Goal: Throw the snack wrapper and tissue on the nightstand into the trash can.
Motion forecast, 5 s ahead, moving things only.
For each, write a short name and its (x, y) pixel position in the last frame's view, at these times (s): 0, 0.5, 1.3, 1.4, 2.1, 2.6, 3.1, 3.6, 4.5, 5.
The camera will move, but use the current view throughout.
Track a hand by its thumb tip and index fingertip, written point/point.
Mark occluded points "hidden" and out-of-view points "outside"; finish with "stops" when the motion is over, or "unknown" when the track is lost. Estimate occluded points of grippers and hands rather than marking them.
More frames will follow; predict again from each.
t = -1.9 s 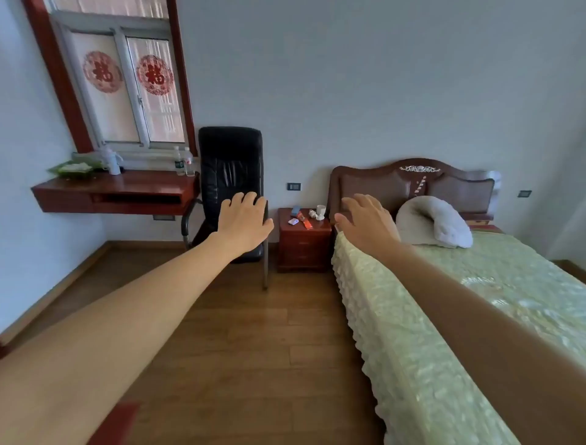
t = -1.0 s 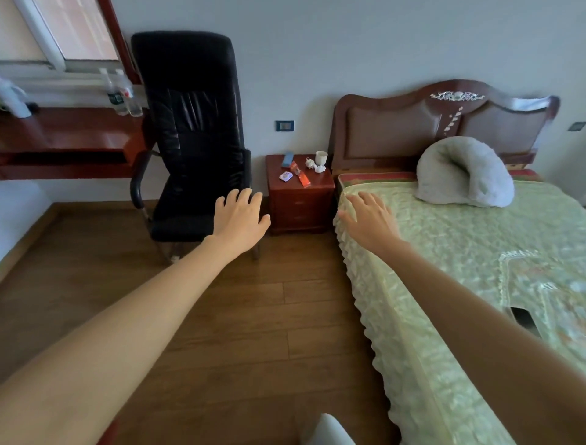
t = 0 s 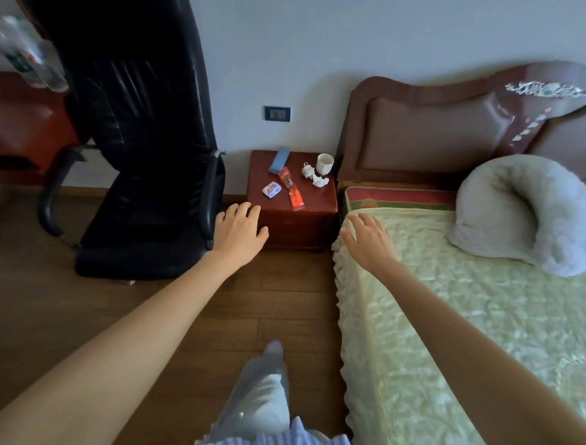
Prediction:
red snack wrapper: (291, 189) (291, 189) (291, 189) (291, 189) (291, 189) (290, 188) (302, 154) (349, 139) (382, 359) outside
crumpled white tissue: (320, 181) (320, 181) (320, 181) (320, 181) (320, 181) (316, 185) (330, 155) (388, 159) outside outside
left hand: (265, 226)/(256, 206) (276, 180)/(269, 169) (301, 173)/(292, 167) (300, 178)/(290, 172) (300, 193)/(292, 180) (294, 190)/(289, 182) (304, 157)/(303, 147) (347, 144)/(355, 133) (364, 357)/(395, 369) outside
right hand: (344, 227)/(351, 214) (333, 181)/(338, 176) (333, 167)/(334, 164) (329, 174)/(330, 169) (317, 187)/(320, 178) (315, 187)/(315, 180) (326, 153)/(328, 153) (384, 156)/(387, 154) outside outside

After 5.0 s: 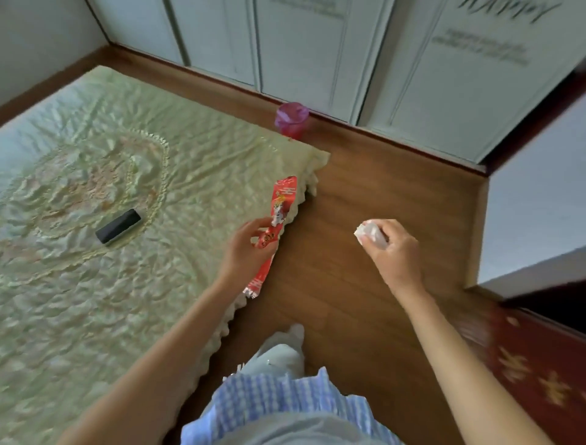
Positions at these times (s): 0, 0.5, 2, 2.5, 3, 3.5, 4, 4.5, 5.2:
red snack wrapper: (272, 233) (343, 167) (359, 49) (341, 37) (309, 47) (292, 80) (297, 121) stops
crumpled white tissue: (370, 233) (428, 177) (405, 27) (375, 11) (332, 24) (307, 57) (306, 94) (301, 101) (298, 110)
left hand: (276, 243)/(276, 220) (349, 168)/(350, 152) (369, 39)/(363, 31) (352, 23)/(343, 20) (317, 30)/(309, 30) (296, 64)/(290, 66) (299, 109)/(295, 110) (295, 107)/(292, 108) (287, 89)/(284, 94)
right hand: (361, 234)/(364, 228) (422, 176)/(425, 171) (402, 26)/(402, 25) (374, 11)/(373, 11) (331, 24)/(330, 23) (305, 56)/(305, 57) (305, 92)/(304, 93) (301, 99)/(299, 100) (293, 85)/(292, 88)

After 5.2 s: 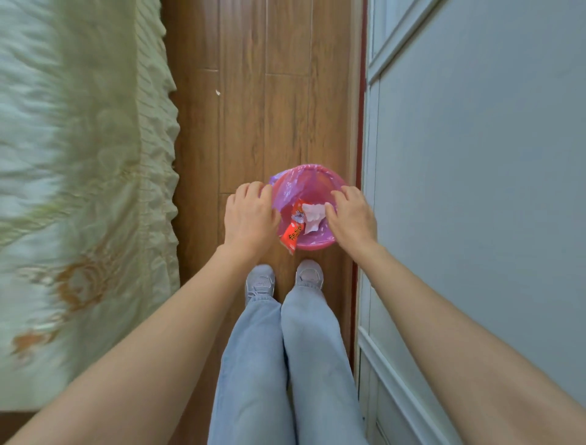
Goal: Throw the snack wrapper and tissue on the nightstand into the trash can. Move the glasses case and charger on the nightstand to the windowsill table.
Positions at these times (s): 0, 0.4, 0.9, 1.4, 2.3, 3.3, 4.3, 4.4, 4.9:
left hand: (271, 207)/(266, 196) (162, 222)/(150, 172) unknown
right hand: (330, 201)/(334, 194) (375, 204)/(380, 170) unknown

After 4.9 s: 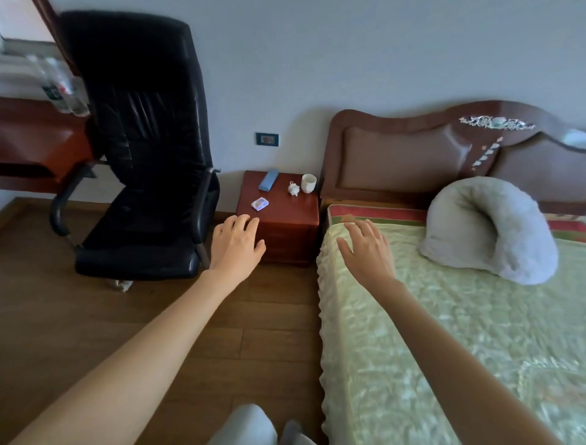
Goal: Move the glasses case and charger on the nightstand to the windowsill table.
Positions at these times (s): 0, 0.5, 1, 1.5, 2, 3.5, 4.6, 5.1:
blue glasses case: (268, 180) (268, 180) (268, 180) (268, 180) (268, 180) (272, 185) (249, 156) (215, 175)
white charger with wound cable: (293, 189) (293, 189) (293, 189) (293, 189) (293, 189) (290, 191) (275, 145) (246, 153)
left hand: (261, 241)/(253, 220) (266, 193)/(260, 182) (266, 167)/(262, 158) (275, 157)/(271, 152) (277, 165)/(274, 161) (271, 191)/(266, 183) (255, 165)/(240, 155) (226, 180)/(203, 180)
right hand: (342, 238)/(348, 224) (319, 189)/(324, 182) (310, 163)/(314, 161) (312, 151)/(314, 151) (309, 164)/(311, 164) (288, 195)/(291, 185) (271, 152)/(271, 141) (246, 162)/(238, 152)

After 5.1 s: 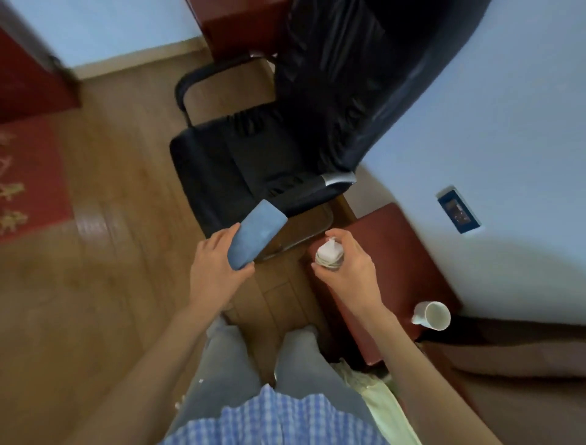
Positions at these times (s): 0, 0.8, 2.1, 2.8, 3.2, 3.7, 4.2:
blue glasses case: (256, 235) outside outside outside outside outside outside
white charger with wound cable: (330, 254) (24, 212) outside outside outside outside outside
left hand: (255, 261)/(236, 226) outside outside outside outside outside outside
right hand: (314, 266)/(326, 237) (13, 231)/(21, 197) outside outside outside outside outside

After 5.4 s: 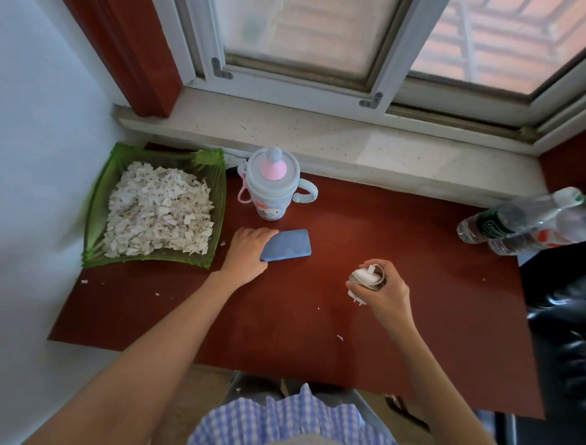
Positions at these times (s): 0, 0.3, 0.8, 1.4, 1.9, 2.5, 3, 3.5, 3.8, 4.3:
blue glasses case: (282, 246) (280, 242) (280, 242) (270, 242) stops
white charger with wound cable: (366, 281) (366, 280) (360, 281) (302, 284) (249, 276) (248, 278) (244, 270) stops
left hand: (265, 263)/(275, 232) (259, 252)/(276, 226) (258, 252)/(274, 226) (233, 320)/(220, 298) (217, 335)/(202, 306) (218, 334)/(202, 303) (217, 334)/(203, 305) (218, 333)/(203, 303) (219, 331)/(206, 301) (316, 351)/(322, 319)
right hand: (346, 285)/(363, 268) (347, 285)/(362, 267) (341, 287)/(357, 267) (287, 296)/(298, 272) (245, 293)/(242, 265) (241, 296)/(251, 263) (236, 285)/(247, 256) (245, 286)/(257, 254) (283, 302)/(293, 279) (394, 392)/(409, 374)

